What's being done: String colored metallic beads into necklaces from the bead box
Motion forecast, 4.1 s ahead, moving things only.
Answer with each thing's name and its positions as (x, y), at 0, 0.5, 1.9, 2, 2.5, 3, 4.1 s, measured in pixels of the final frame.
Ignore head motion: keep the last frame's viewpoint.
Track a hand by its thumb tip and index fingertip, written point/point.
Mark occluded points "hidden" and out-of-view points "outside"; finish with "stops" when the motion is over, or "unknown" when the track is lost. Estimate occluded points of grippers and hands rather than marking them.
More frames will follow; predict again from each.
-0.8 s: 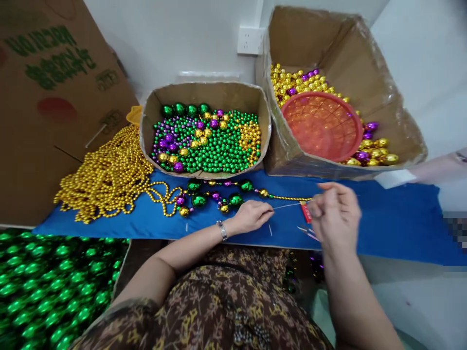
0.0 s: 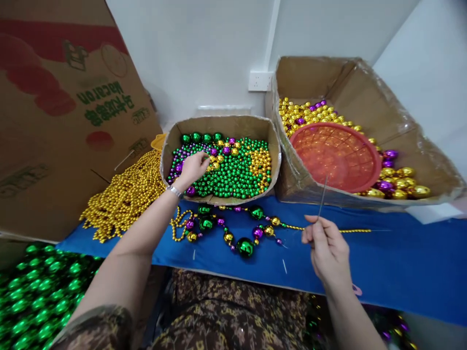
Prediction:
long beading needle: (323, 197) (286, 200) (261, 204) (264, 210) (265, 214) (266, 215) (281, 195)
large green metallic bead: (218, 138) (219, 131) (252, 180) (258, 186) (259, 190) (260, 192) (297, 203)
left hand: (209, 160)/(209, 158) (224, 134)/(221, 130) (252, 189)/(247, 168) (258, 198)/(249, 171) (261, 203)/(249, 178) (261, 205)/(249, 180) (270, 167)/(271, 167)
right hand: (315, 224)/(306, 217) (293, 218)/(283, 214) (272, 223)/(264, 216) (272, 223)/(264, 216) (274, 226)/(267, 221) (274, 226)/(267, 222) (296, 223)/(289, 221)

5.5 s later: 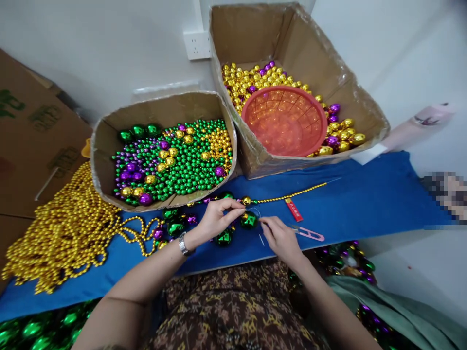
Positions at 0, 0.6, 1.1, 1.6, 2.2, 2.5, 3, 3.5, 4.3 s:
long beading needle: (251, 212) (239, 191) (229, 196) (231, 196) (234, 201) (234, 189) (238, 187) (233, 190) (255, 205)
purple metallic bead: (220, 171) (222, 171) (215, 171) (214, 175) (223, 188) (243, 203) (248, 202) (244, 204) (261, 212)
small green metallic bead: hidden hidden hidden hidden hidden hidden hidden (219, 175) (253, 203)
left hand: (245, 210)/(246, 210) (222, 172)/(227, 169) (210, 165)/(214, 162) (210, 169)/(213, 168) (224, 188)/(224, 181) (223, 169)/(226, 165) (224, 159)/(226, 160) (219, 170)/(222, 168) (254, 199)/(254, 195)
right hand: (262, 223)/(257, 220) (250, 213)/(243, 209) (244, 219)/(237, 213) (246, 219)/(238, 212) (246, 218)/(238, 213) (249, 215)/(243, 210) (253, 213)/(247, 210) (249, 216)/(243, 211) (266, 217)/(260, 213)

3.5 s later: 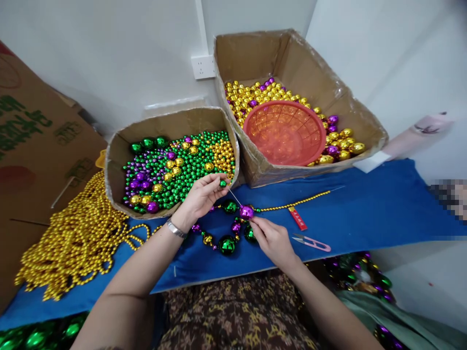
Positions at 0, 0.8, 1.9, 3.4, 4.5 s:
green, purple and gold bead necklace: (218, 231) (218, 231) (206, 235) (236, 229) (236, 230)
long beading needle: (236, 198) (258, 214) (282, 217) (332, 198) (336, 220)
purple metallic bead: (247, 212) (264, 219) hidden (247, 218) (247, 218)
small green metallic bead: (223, 184) (256, 211) hidden hidden hidden
left hand: (222, 179)/(226, 177) (257, 207)/(256, 203) (276, 224)/(279, 224) (249, 187)/(251, 192) (249, 197)/(248, 201)
right hand: (253, 224)/(246, 219) (269, 226)/(263, 222) (276, 218)/(274, 216) (338, 184)/(333, 195) (345, 237)/(328, 229)

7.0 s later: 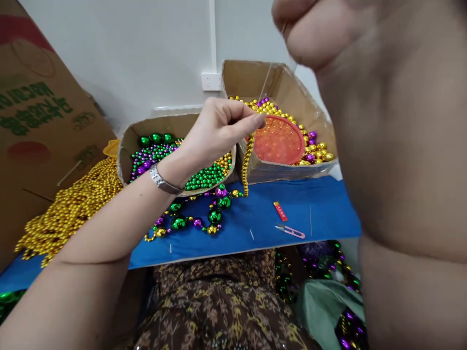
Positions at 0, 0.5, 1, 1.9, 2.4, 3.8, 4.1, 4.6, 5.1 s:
green, purple and gold bead necklace: (213, 210) (215, 223) (216, 220) (213, 216) stops
large green metallic bead: (224, 202) (229, 208) (232, 215) (226, 209) (226, 204) (223, 208) (226, 206) (231, 204) (232, 202)
purple metallic bead: (221, 192) (225, 200) (227, 205) (222, 199) hidden hidden hidden (227, 192) (228, 192)
left hand: (266, 117)/(257, 131) (247, 185)/(243, 192) unknown

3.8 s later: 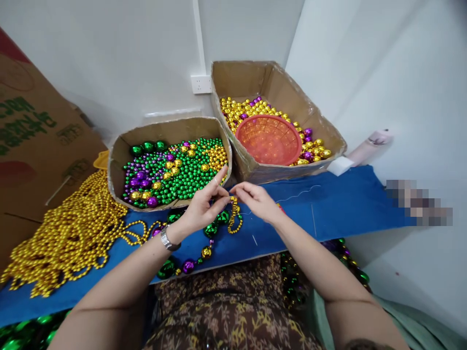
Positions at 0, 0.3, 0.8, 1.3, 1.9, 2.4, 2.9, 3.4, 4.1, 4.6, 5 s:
green, purple and gold bead necklace: (209, 231) (210, 230) (208, 230) (210, 230) (209, 232) (198, 225) (201, 227) (213, 235) stops
large green metallic bead: (223, 218) (226, 215) (231, 212) (232, 209) (234, 207) (224, 187) (222, 188) hidden hidden hidden hidden
purple metallic bead: hidden hidden (226, 200) (227, 200) (228, 199) (226, 168) (231, 178) (235, 186) hidden hidden hidden
left hand: (228, 200)/(229, 169) (226, 200)/(231, 180) (207, 194)/(208, 203) (217, 185)/(216, 194) (216, 188)/(216, 197) (223, 133)/(216, 149) (214, 169)/(210, 181) (232, 186)/(233, 195) (229, 188)/(229, 197) (226, 186)/(222, 195) (232, 199)/(230, 207)
right hand: (236, 193)/(232, 196) (229, 205)/(228, 212) (237, 202)/(238, 211) (263, 177)/(262, 184) (243, 192)/(237, 188) (236, 161)/(246, 165) (234, 179)/(244, 183) (241, 192)/(255, 195) (241, 195)/(236, 183) (236, 212)/(230, 202) (236, 205)/(230, 202)

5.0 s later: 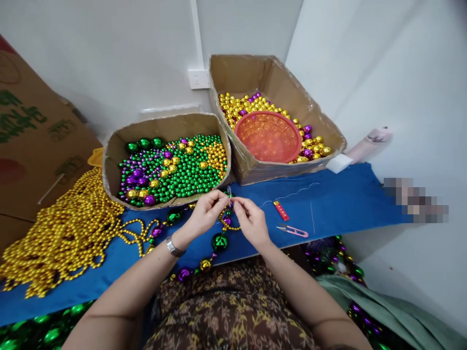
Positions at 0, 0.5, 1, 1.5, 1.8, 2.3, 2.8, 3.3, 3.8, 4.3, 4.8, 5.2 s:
left hand: (230, 197)/(228, 205) (226, 202)/(224, 211) (216, 195)/(214, 203) (221, 199)/(221, 190) (218, 197)/(218, 189) (213, 204)/(220, 209) (219, 211)/(227, 199) (211, 201)/(212, 207) (209, 194)/(204, 204) (206, 190)/(217, 198) (217, 195)/(222, 201) (219, 200)/(220, 199)
right hand: (235, 203)/(229, 200) (226, 199)/(226, 203) (235, 196)/(239, 199) (230, 199)/(231, 202) (225, 197)/(226, 201) (226, 197)/(227, 201) (224, 206)/(227, 212) (231, 205)/(231, 208) (246, 186)/(247, 198) (248, 193)/(248, 201) (223, 184)/(218, 185) (222, 208)/(221, 213)

